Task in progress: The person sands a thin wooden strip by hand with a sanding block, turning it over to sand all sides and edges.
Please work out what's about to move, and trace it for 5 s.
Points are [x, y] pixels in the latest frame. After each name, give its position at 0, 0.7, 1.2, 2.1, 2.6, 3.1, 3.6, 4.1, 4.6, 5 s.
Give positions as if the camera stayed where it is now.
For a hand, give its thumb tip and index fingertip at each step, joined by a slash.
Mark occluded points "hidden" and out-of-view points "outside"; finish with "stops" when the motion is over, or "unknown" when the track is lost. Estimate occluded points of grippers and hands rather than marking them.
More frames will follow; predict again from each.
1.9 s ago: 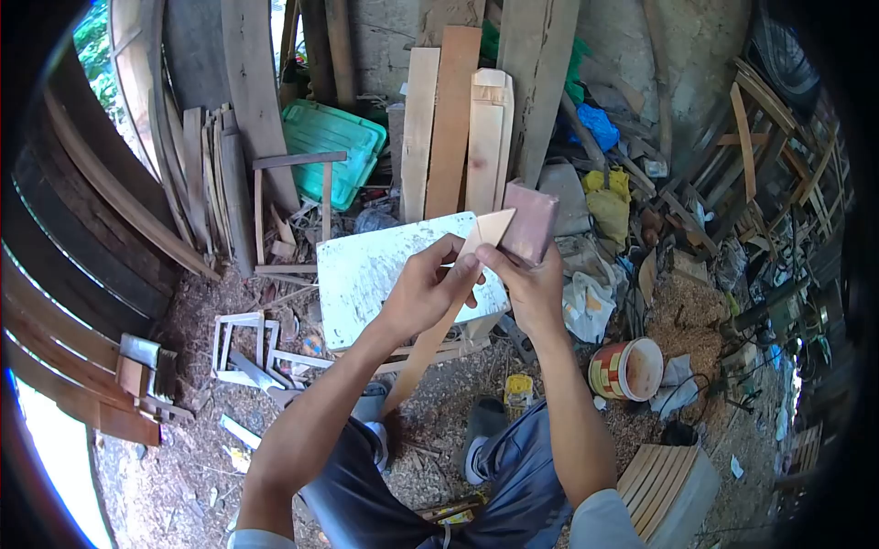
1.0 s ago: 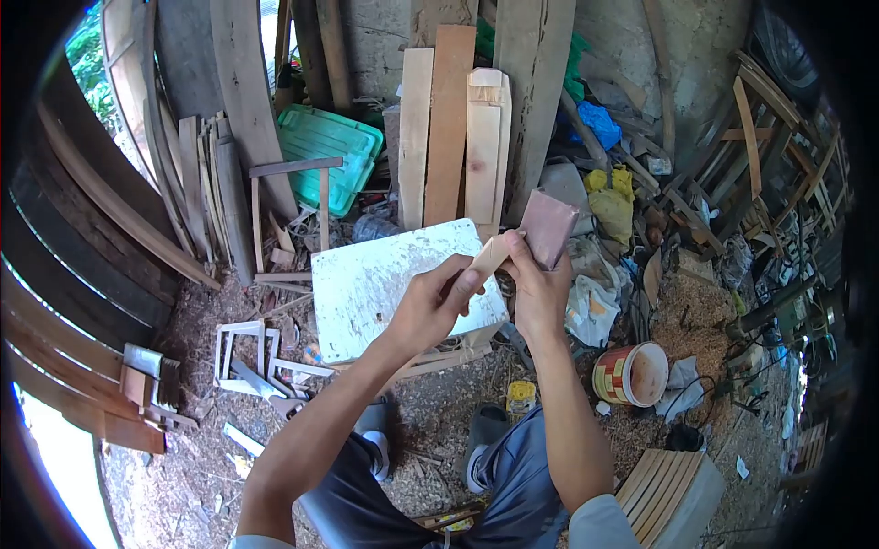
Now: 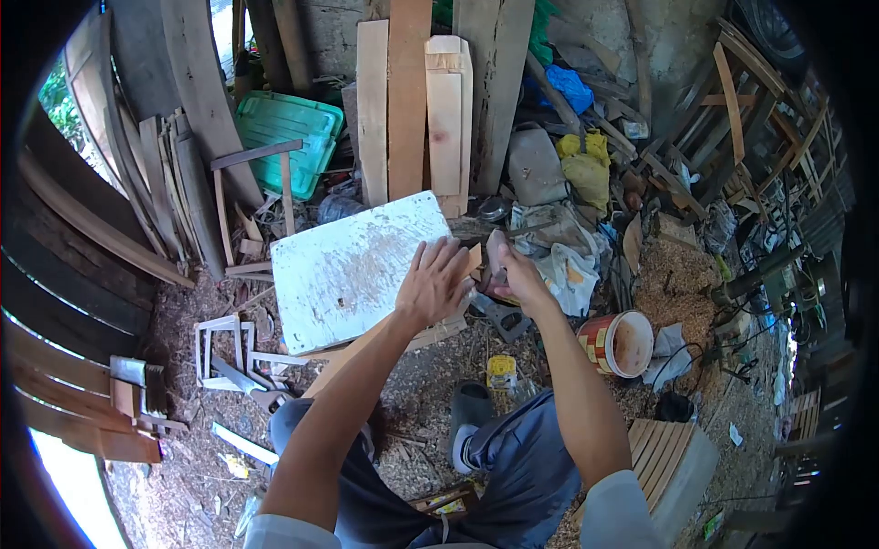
sanding block: [496, 253] [489, 267] [482, 246] [489, 269] [484, 244] [486, 243] [486, 264] [487, 254] [487, 235] [494, 233]
left hand: [469, 282]/[462, 248] [462, 306]/[461, 247] [463, 310]/[461, 252] [461, 309]/[461, 249] [461, 308]/[461, 249] [463, 308]/[462, 249] [461, 307]/[462, 249] [459, 306]/[461, 246] [462, 304]/[465, 247] [465, 302]/[470, 247]
right hand: [501, 245]/[495, 248] [493, 262]/[486, 260] [492, 249]/[482, 245] [494, 265]/[490, 258] [486, 240]/[486, 231] [490, 243]/[487, 237] [487, 260]/[488, 248] [472, 260]/[484, 239] [478, 247]/[488, 227] [482, 246]/[492, 228]

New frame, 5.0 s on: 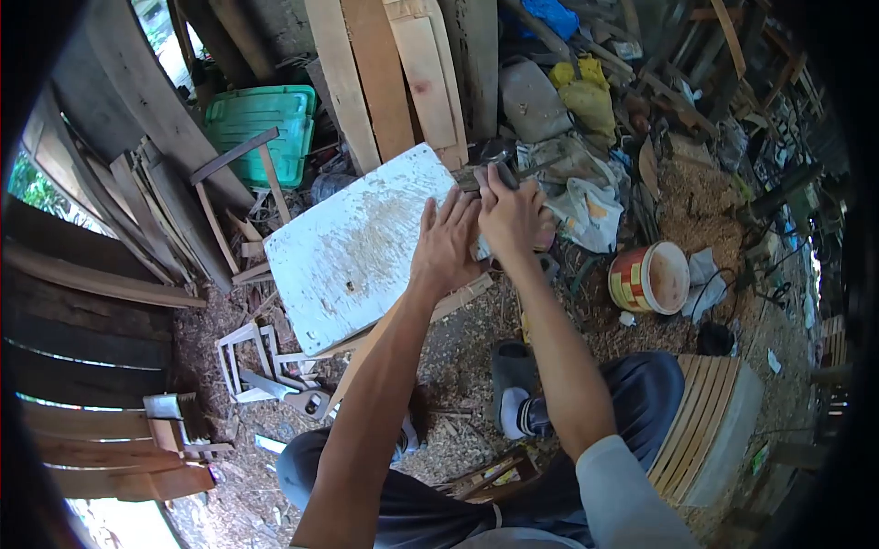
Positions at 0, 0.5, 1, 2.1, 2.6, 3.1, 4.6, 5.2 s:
thin wooden strip: [380, 327] [374, 327] [374, 332] [387, 325] [388, 326] [396, 320] hidden [400, 320]
sanding block: [499, 178] [489, 199] [525, 223] [506, 225] [498, 194] [507, 204] [499, 189] [513, 231]
right hand: [488, 196]/[495, 174] [482, 207]/[487, 189] [529, 216]/[528, 205] [493, 234]/[504, 208] [497, 208]/[503, 182] [507, 199]/[502, 188] [502, 187]/[500, 176] [514, 219]/[515, 200]

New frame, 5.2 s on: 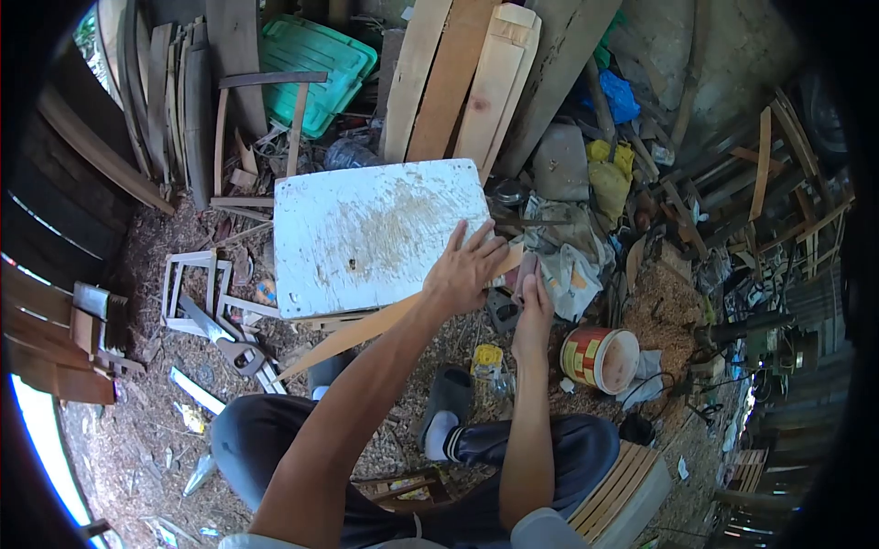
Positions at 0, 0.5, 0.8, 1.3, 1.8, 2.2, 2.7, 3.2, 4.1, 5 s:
sanding block: [526, 274] [529, 254] [526, 271] [526, 248] [527, 244] [528, 253] [530, 266] [530, 239] [557, 269] [526, 270]
right hand: [534, 265]/[537, 248] [535, 252]/[531, 240] [530, 266]/[536, 251] [537, 249]/[528, 238] [537, 253]/[533, 242] [538, 256]/[531, 243] [538, 267]/[536, 253] [544, 240]/[531, 232] [572, 265]/[556, 258] [536, 262]/[529, 246]

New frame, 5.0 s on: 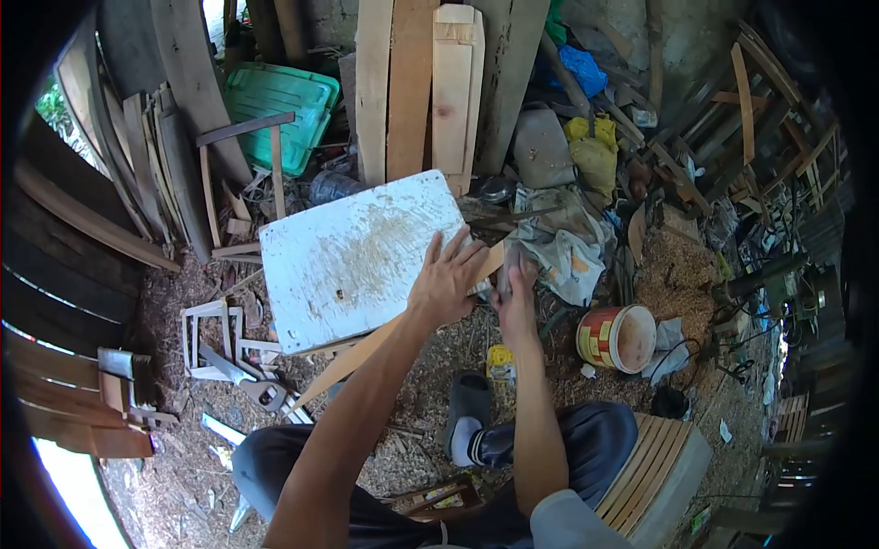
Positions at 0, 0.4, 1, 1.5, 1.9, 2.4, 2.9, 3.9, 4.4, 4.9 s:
sanding block: [511, 268] [509, 262] [508, 233] [519, 258] [519, 244] [519, 264] [517, 224] [512, 244] [510, 230] [509, 265]
right hand: [517, 259]/[511, 243] [515, 240]/[516, 225] [518, 229]/[511, 214] [517, 251]/[521, 245] [519, 241]/[531, 228] [518, 254]/[531, 239] [519, 215]/[530, 206] [498, 232]/[508, 231] [499, 219]/[512, 213] [513, 245]/[506, 241]

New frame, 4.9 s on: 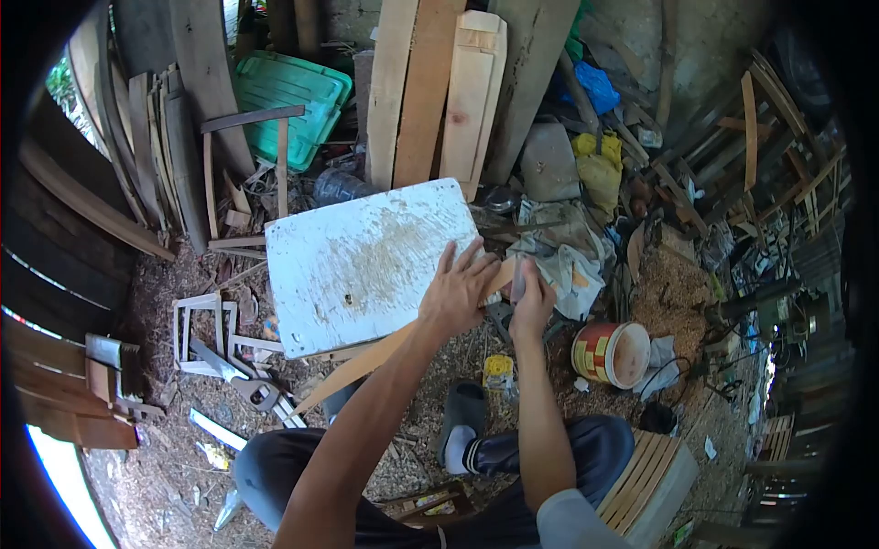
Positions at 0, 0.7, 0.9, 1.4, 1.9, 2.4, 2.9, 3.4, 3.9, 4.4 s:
sanding block: [519, 279] [519, 278] [521, 266] [517, 257] [519, 280] [513, 266] [516, 262] [511, 281] [514, 264] [518, 239]
left hand: [477, 310]/[495, 262] [479, 310]/[494, 259] [481, 311]/[496, 259] [479, 310]/[496, 260] [482, 310]/[496, 261] [478, 309]/[479, 243] [483, 314]/[475, 242] [480, 304]/[474, 235] [477, 303]/[471, 236] [471, 313]/[475, 248]
right hand: [525, 259]/[516, 255] [528, 263]/[521, 248] [514, 254]/[529, 242] [529, 243]/[513, 235] [532, 267]/[524, 255] [500, 268]/[523, 244] [507, 279]/[516, 255] [492, 293]/[499, 272] [499, 285]/[507, 260] [506, 253]/[515, 230]

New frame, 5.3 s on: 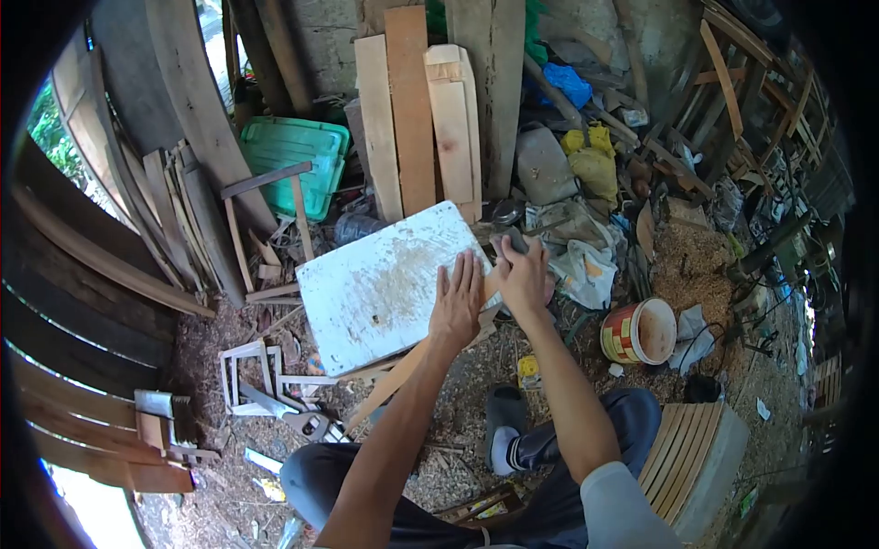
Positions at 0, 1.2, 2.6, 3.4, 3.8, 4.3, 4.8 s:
sanding block: [512, 244] [517, 251] [510, 278] [517, 267] [511, 257] [508, 242] [506, 262]
right hand: [504, 261]/[506, 238] [507, 271]/[513, 245] [495, 298]/[499, 273] [508, 292]/[506, 262] [501, 276]/[502, 252] [496, 262]/[499, 239] [494, 280]/[497, 257]

